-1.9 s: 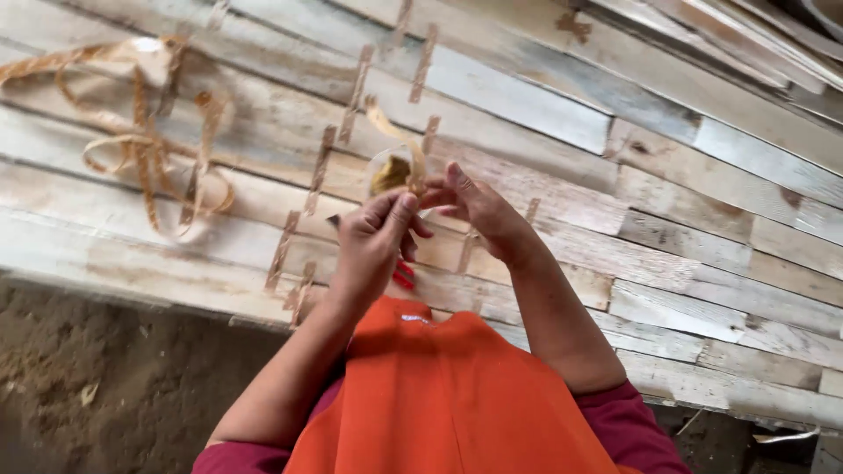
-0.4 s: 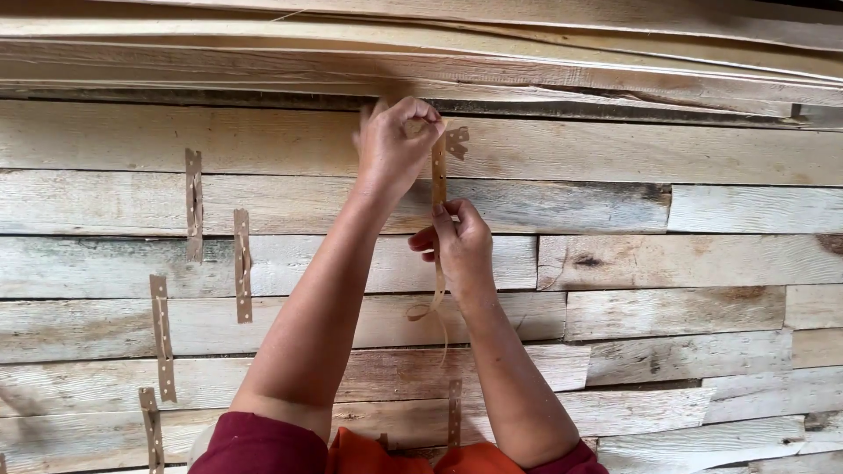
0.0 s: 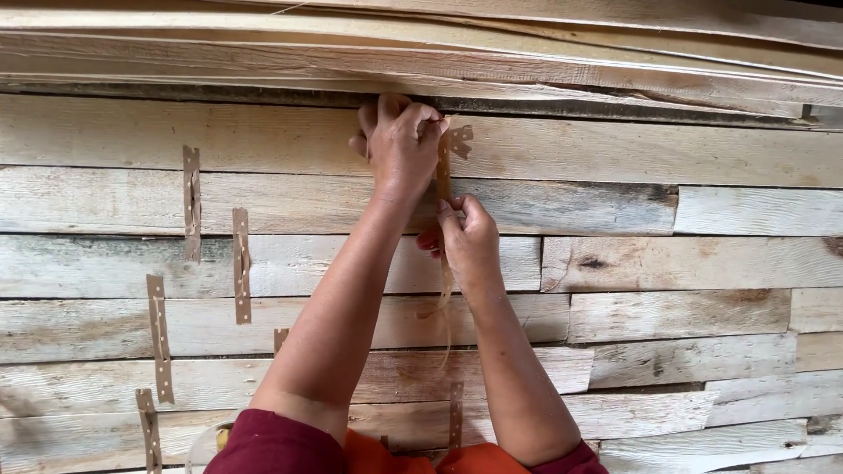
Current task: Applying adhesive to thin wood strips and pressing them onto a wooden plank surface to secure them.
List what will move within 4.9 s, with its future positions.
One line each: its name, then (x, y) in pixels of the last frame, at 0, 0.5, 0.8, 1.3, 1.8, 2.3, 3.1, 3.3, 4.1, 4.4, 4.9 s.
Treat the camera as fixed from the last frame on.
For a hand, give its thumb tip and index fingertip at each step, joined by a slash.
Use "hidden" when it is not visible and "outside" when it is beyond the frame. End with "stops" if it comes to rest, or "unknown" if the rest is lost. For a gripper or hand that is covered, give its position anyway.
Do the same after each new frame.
perforated brown paper tape strip: (444, 224) (443, 227) (443, 236) (444, 241) (442, 247) (453, 282) (505, 110) (510, 83) (497, 131) (487, 154) (404, 397)
left hand: (439, 126)/(436, 125) (440, 134)/(449, 134) (437, 160)/(446, 131) (438, 164)/(445, 135) (449, 188)/(446, 136) (445, 197)/(447, 132) (450, 200)/(433, 108) (452, 192)/(436, 105) (456, 205)/(452, 120) (449, 192)/(447, 112) (401, 432)/(412, 402)
right hand: (439, 201)/(436, 208) (437, 194)/(431, 211) (437, 197)/(429, 212) (435, 204)/(429, 221) (437, 202)/(430, 220) (439, 205)/(430, 222) (452, 136)/(499, 118) (521, 114)/(507, 84) (444, 187)/(495, 133) (461, 191)/(480, 163) (419, 426)/(399, 378)

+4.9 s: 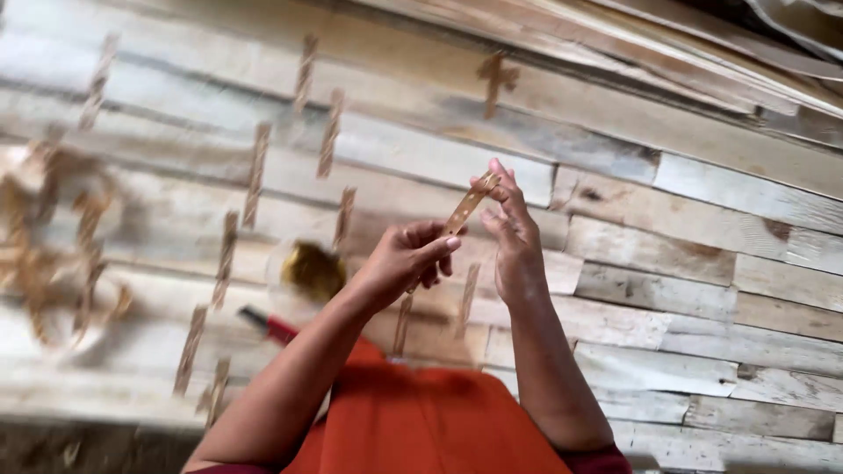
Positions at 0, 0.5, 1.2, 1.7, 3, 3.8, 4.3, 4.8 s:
perforated brown paper tape strip: (468, 205) (331, 274) (305, 265) (304, 282) (307, 274) (296, 297) (283, 326) (428, 358)
left hand: (456, 239)/(460, 233) (283, 335)/(289, 347) (299, 291)/(298, 305) (300, 289)/(297, 310) (299, 292)/(299, 304) (279, 322)/(281, 338) (232, 392)/(251, 409) (428, 416)/(433, 369)
right hand: (484, 209)/(475, 175) (390, 245)/(376, 225) (304, 324)/(280, 287) (304, 334)/(282, 316) (339, 319)/(310, 307) (310, 298)/(313, 270) (338, 301)/(323, 282) (448, 335)/(432, 325)

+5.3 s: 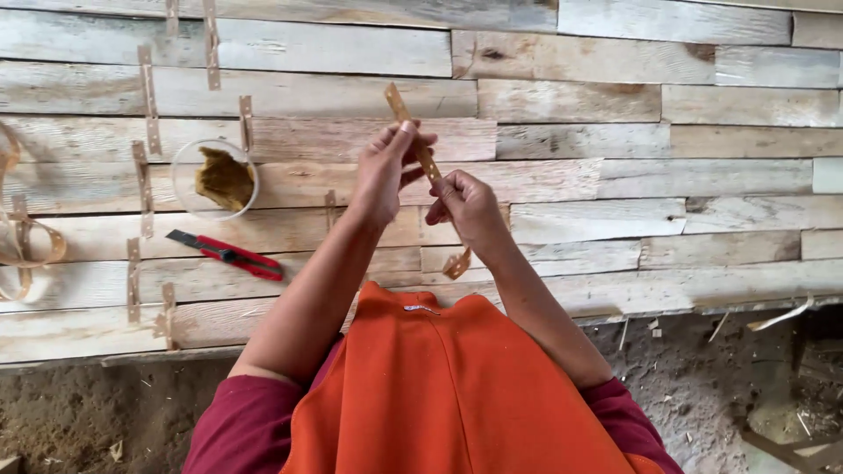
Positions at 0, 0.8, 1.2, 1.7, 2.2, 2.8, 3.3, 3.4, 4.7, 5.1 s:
perforated brown paper tape strip: (427, 161) (449, 81) (447, 79) (450, 77) (447, 87) (443, 100) (436, 103) (419, 92) outside (509, 12)
left hand: (410, 122)/(420, 123) (452, 22)/(450, 20) (447, 18)/(443, 13) (448, 24)/(453, 14) (451, 49)/(454, 16) (457, 91)/(455, 19) (455, 98)/(455, 18) (454, 98)/(456, 17) (457, 95)/(449, 7) (454, 94)/(453, 10)
right hand: (437, 179)/(433, 192) (448, 102)/(448, 111) (446, 92)/(445, 101) (447, 88)/(445, 100) (448, 92)/(447, 104) (447, 94)/(447, 104) (446, 88)/(446, 98) (440, 73)/(439, 86) (440, 46)/(487, 10) (436, 87)/(476, 45)

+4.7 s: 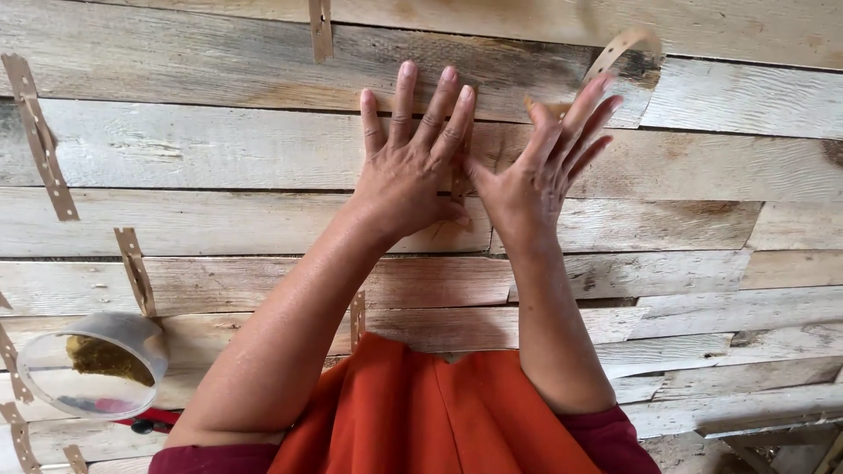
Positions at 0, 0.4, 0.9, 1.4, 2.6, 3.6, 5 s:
perforated brown paper tape strip: (599, 66) (568, 119) (520, 323) outside (80, 382) (27, 427) (79, 382)
left hand: (464, 221)/(468, 94) (459, 237)/(475, 102) (524, 351)/(540, 279) outside/(387, 464) (56, 391)/(47, 373) outside (137, 422)/(84, 386)
right hand: (446, 143)/(532, 102) (433, 216)/(504, 157) (521, 355)/(505, 317) outside (119, 433)/(96, 439) (41, 456)/(33, 397) (108, 394)/(124, 401)

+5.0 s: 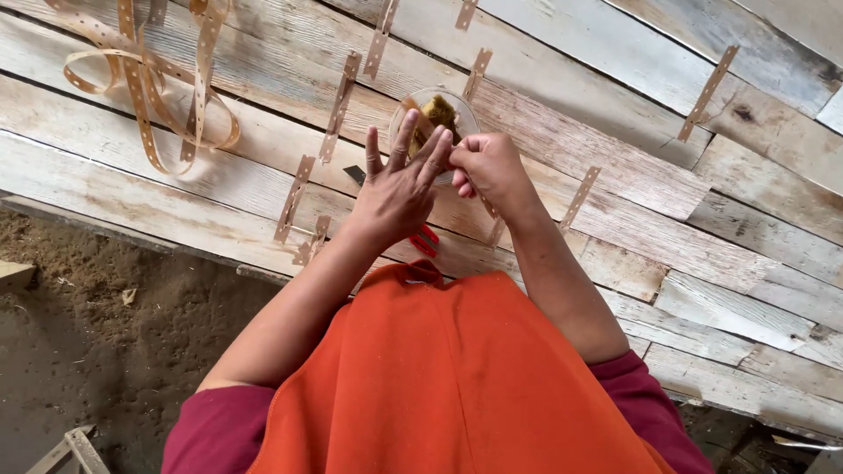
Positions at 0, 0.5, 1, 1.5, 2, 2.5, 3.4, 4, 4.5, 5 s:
perforated brown paper tape strip: (432, 134) (456, 161) (544, 209) (682, 298) (774, 270) (762, 211) (709, 177) (705, 179) stops
left hand: (430, 194)/(445, 135) (419, 183)/(438, 129) (531, 169)/(523, 145) (736, 268)/(740, 256) (804, 261)/(818, 247) (690, 172)/(726, 132) (689, 162)/(751, 125) (690, 168)/(730, 134) (686, 162)/(727, 133) (711, 159)/(732, 131)
right hand: (446, 152)/(452, 163) (472, 181)/(471, 193) (548, 229)/(542, 234) (661, 303)/(648, 299) (753, 270)/(744, 265) (772, 200)/(765, 204) (717, 151)/(708, 146) (719, 153)/(710, 153) (698, 183)/(691, 192) (685, 181)/(687, 200)

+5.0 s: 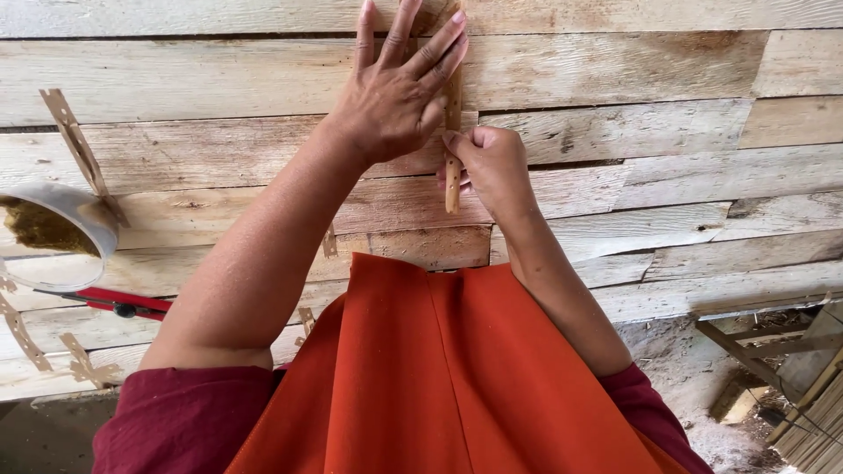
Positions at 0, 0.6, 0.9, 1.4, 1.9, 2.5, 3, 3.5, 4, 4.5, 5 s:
perforated brown paper tape strip: (453, 125) (456, 146) (459, 192) (516, 42) outside (516, 39) (524, 65) (519, 21) (521, 9) (518, 111) (474, 246)
left hand: (445, 98)/(469, 35) (471, 139)/(468, 34) (469, 136)/(469, 33) (465, 124)/(454, 16) (462, 134)/(451, 12) (464, 132)/(467, 22) (459, 104)/(464, 21) (460, 97)/(447, 5) (463, 117)/(459, 9) (450, 88)/outside (486, 229)/(461, 168)
right hand: (442, 132)/(450, 159) (446, 146)/(451, 169) (449, 145)/(449, 159) (452, 62)/(506, 46) outside (434, 89)/(504, 46) (437, 128)/(497, 81) (452, 51)/(513, 21) (439, 51)/(515, 11) (506, 135)/(505, 119) (476, 245)/(469, 213)

